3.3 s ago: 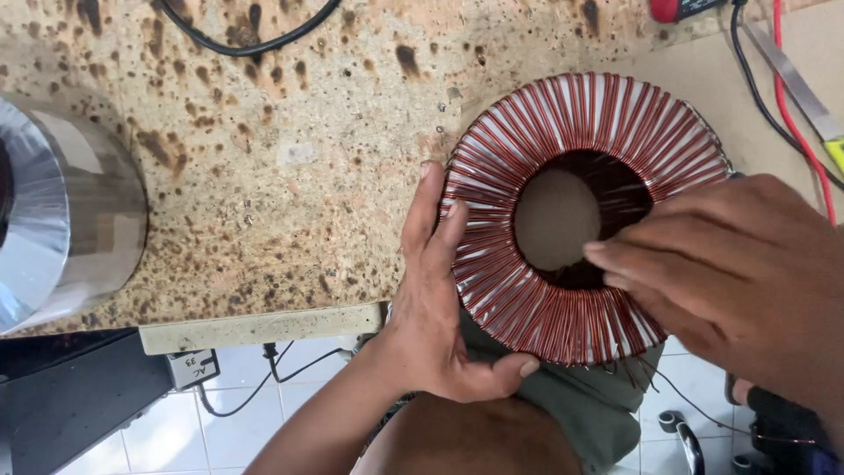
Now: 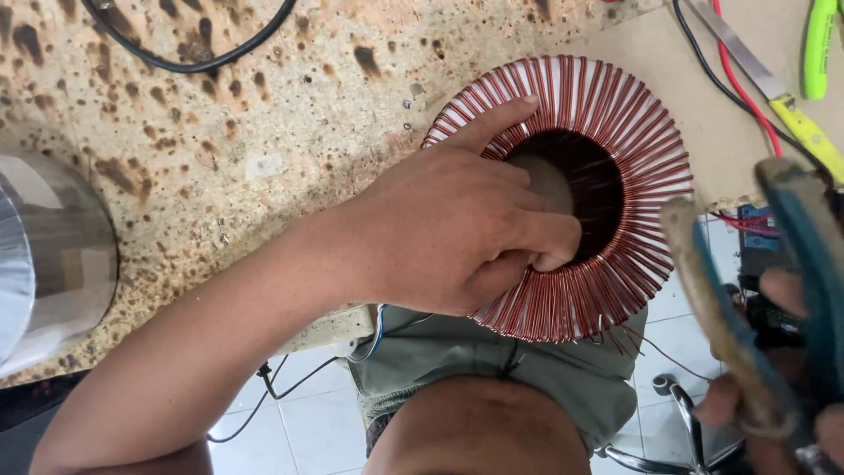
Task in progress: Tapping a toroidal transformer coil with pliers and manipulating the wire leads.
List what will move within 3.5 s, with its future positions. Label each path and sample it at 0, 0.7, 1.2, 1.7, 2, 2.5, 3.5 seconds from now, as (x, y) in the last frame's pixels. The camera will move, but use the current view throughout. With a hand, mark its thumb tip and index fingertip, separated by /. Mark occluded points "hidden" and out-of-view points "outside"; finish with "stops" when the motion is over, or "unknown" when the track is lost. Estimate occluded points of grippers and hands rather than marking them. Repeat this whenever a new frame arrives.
copper-wound toroidal transformer: (558, 199) (545, 202) (557, 206) (553, 207) (555, 207) (561, 215) (551, 238)
blue-handled pliers: (765, 330) (621, 289) (610, 297) (658, 297) (621, 321) (694, 291) (665, 278)
left hand: (514, 245)/(529, 272) (492, 225)/(528, 264) (477, 228)/(503, 263) (482, 218)/(526, 263) (492, 219)/(541, 269) (533, 275)/(530, 281) (517, 210)/(557, 209)
right hand: outside/(782, 296) (665, 353)/(645, 274) (651, 341)/(639, 307) (691, 343)/(707, 280) (669, 370)/(650, 307) (716, 354)/(760, 272) (682, 338)/(730, 271)

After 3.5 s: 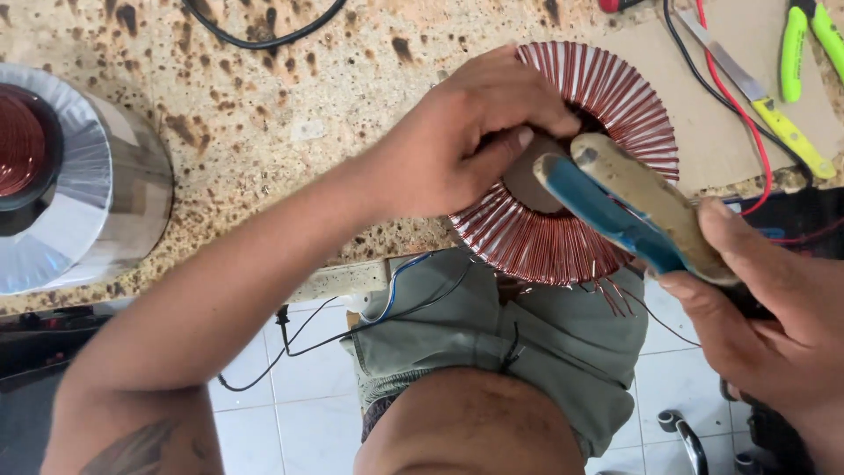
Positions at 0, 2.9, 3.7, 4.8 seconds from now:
copper-wound toroidal transformer: (554, 164) (572, 159) (573, 158) (563, 156)
blue-handled pliers: (653, 224) (755, 261) hidden hidden
left hand: (527, 143)/(560, 132) (470, 123)/(476, 84) (508, 108)/(519, 101) (489, 76)/(499, 30)
right hand: (668, 281)/(707, 211) (755, 363)/(758, 336) unknown

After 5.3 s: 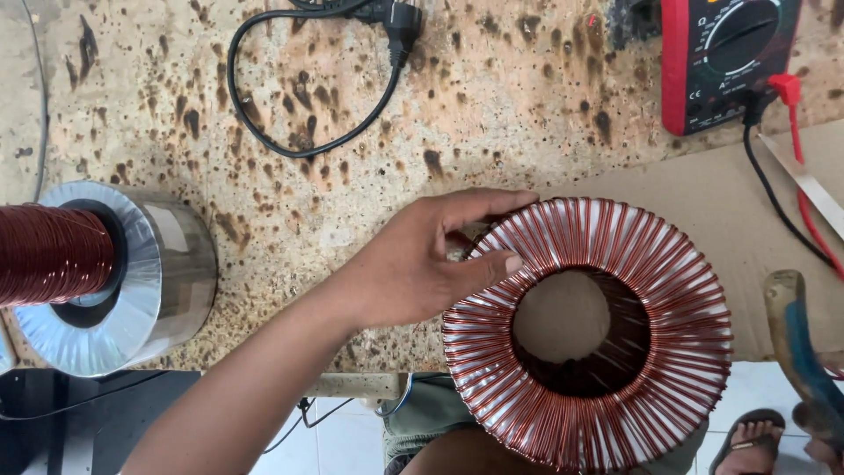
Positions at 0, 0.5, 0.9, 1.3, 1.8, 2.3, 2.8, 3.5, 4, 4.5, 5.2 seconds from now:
blue-handled pliers: hidden (742, 286) (736, 196) (800, 289) (791, 275) stops
yellow-handled knife: (810, 187) (810, 187) (810, 187) (810, 187) (810, 187) (810, 187) (810, 187) outside outside outside outside
left hand: (515, 268)/(540, 195) (509, 224)/(536, 196) (514, 221)/(542, 198) (628, 226)/(595, 222) outside/(524, 472) outside outside outside/(628, 451) outside outside (659, 470)/(658, 455)

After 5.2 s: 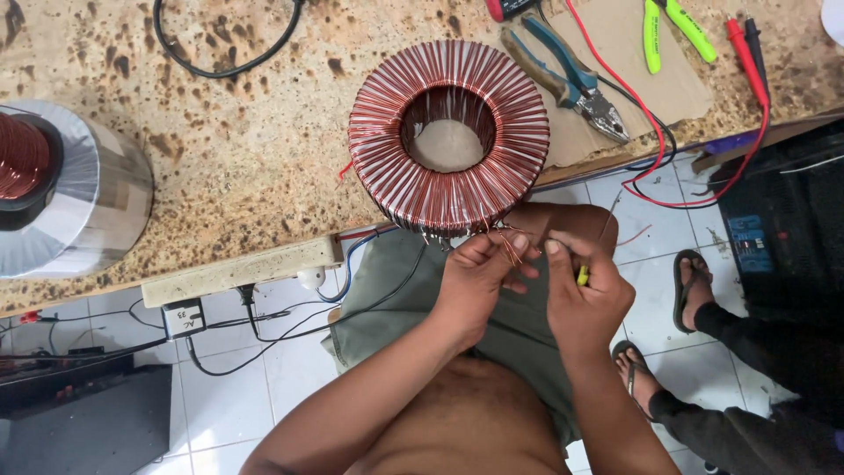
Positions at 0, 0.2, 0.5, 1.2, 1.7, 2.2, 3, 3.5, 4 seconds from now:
yellow-handled knife: (589, 261) (566, 262) (561, 280) (552, 278) (596, 237) (671, 79) (676, 51) (686, 46) (598, 223)
left hand: (525, 238)/(528, 239) (519, 240)/(525, 242) (500, 247)/(511, 234) (504, 231)/(515, 262) (497, 231)/(517, 269) (535, 239)/(544, 225) (542, 243)/(548, 234) (511, 248)/(525, 256) (504, 258)/(511, 261)
right hand: (557, 239)/(557, 231) (537, 237)/(536, 228) (523, 242)/(536, 223) (518, 245)/(538, 219) (565, 223)/(539, 222) (663, 92)/(679, 67) (670, 52)/(680, 33) (685, 45)/(695, 44) (603, 223)/(595, 207)

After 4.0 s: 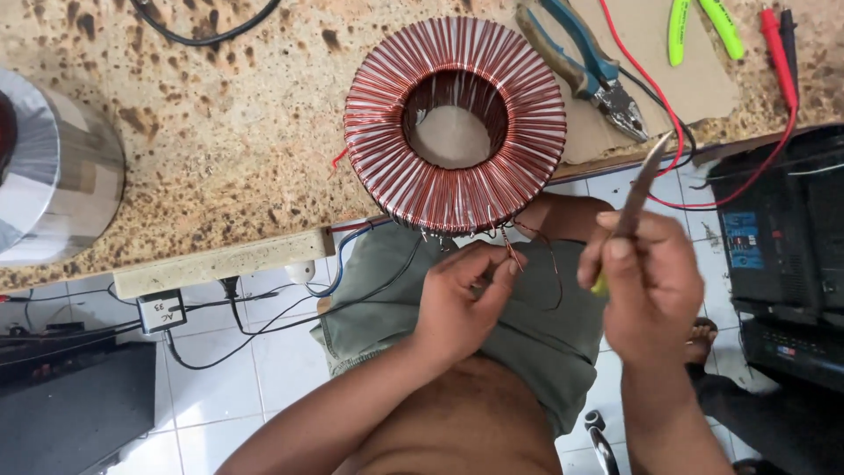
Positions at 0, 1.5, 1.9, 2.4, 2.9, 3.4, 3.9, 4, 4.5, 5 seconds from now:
yellow-handled knife: (621, 235) (577, 236) (559, 273) (542, 271) (558, 257) (576, 288) (571, 241) (599, 233) (583, 214) (600, 242)
left hand: (512, 262)/(519, 266) (540, 271)/(519, 255) (534, 270)/(513, 263) (517, 266)/(515, 276) (519, 269)/(520, 282) (495, 276)/(505, 275) (519, 262)/(521, 261) (519, 263)/(517, 259) (508, 258)/(521, 292) (519, 291)/(532, 285)
right hand: (627, 235)/(617, 214) (543, 240)/(512, 252) (561, 284)/(563, 264) (524, 255)/(514, 247) (525, 255)/(514, 250) (542, 286)/(555, 261) (563, 250)/(562, 229) (554, 240)/(547, 235) (547, 225)/(521, 236) (552, 258)/(553, 258)

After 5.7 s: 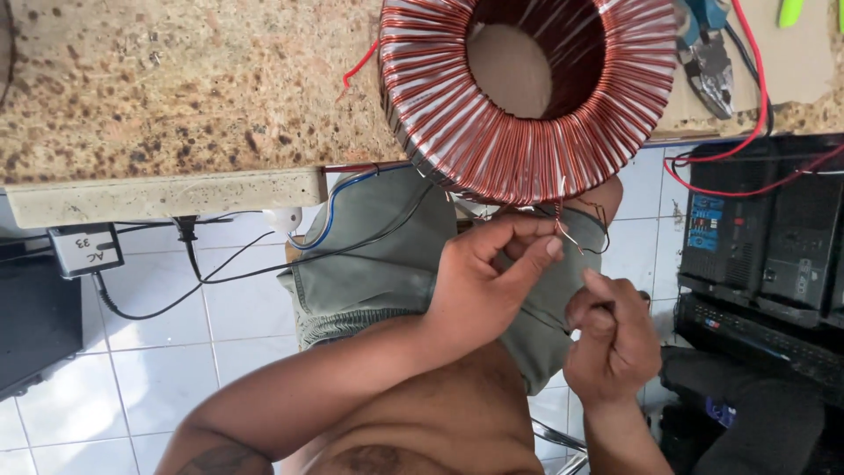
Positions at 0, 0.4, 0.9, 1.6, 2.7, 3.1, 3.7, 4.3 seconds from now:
yellow-handled knife: (587, 317) (563, 252) (567, 311) (540, 316) (596, 349) (598, 259) (618, 251) (650, 307)
left hand: (557, 243)/(560, 231) (550, 231)/(563, 230) (566, 221)/(565, 215) (546, 227)/(559, 226) (608, 257)/(604, 240) (611, 262)/(598, 243) (580, 266)/(580, 235) (569, 262)/(576, 226)
right hand: (599, 307)/(587, 271) (559, 264)/(569, 219) (580, 285)/(605, 233) (562, 262)/(576, 211) (640, 324)/(605, 296) (603, 271)/(603, 251) (617, 263)/(621, 240) (611, 267)/(610, 243)

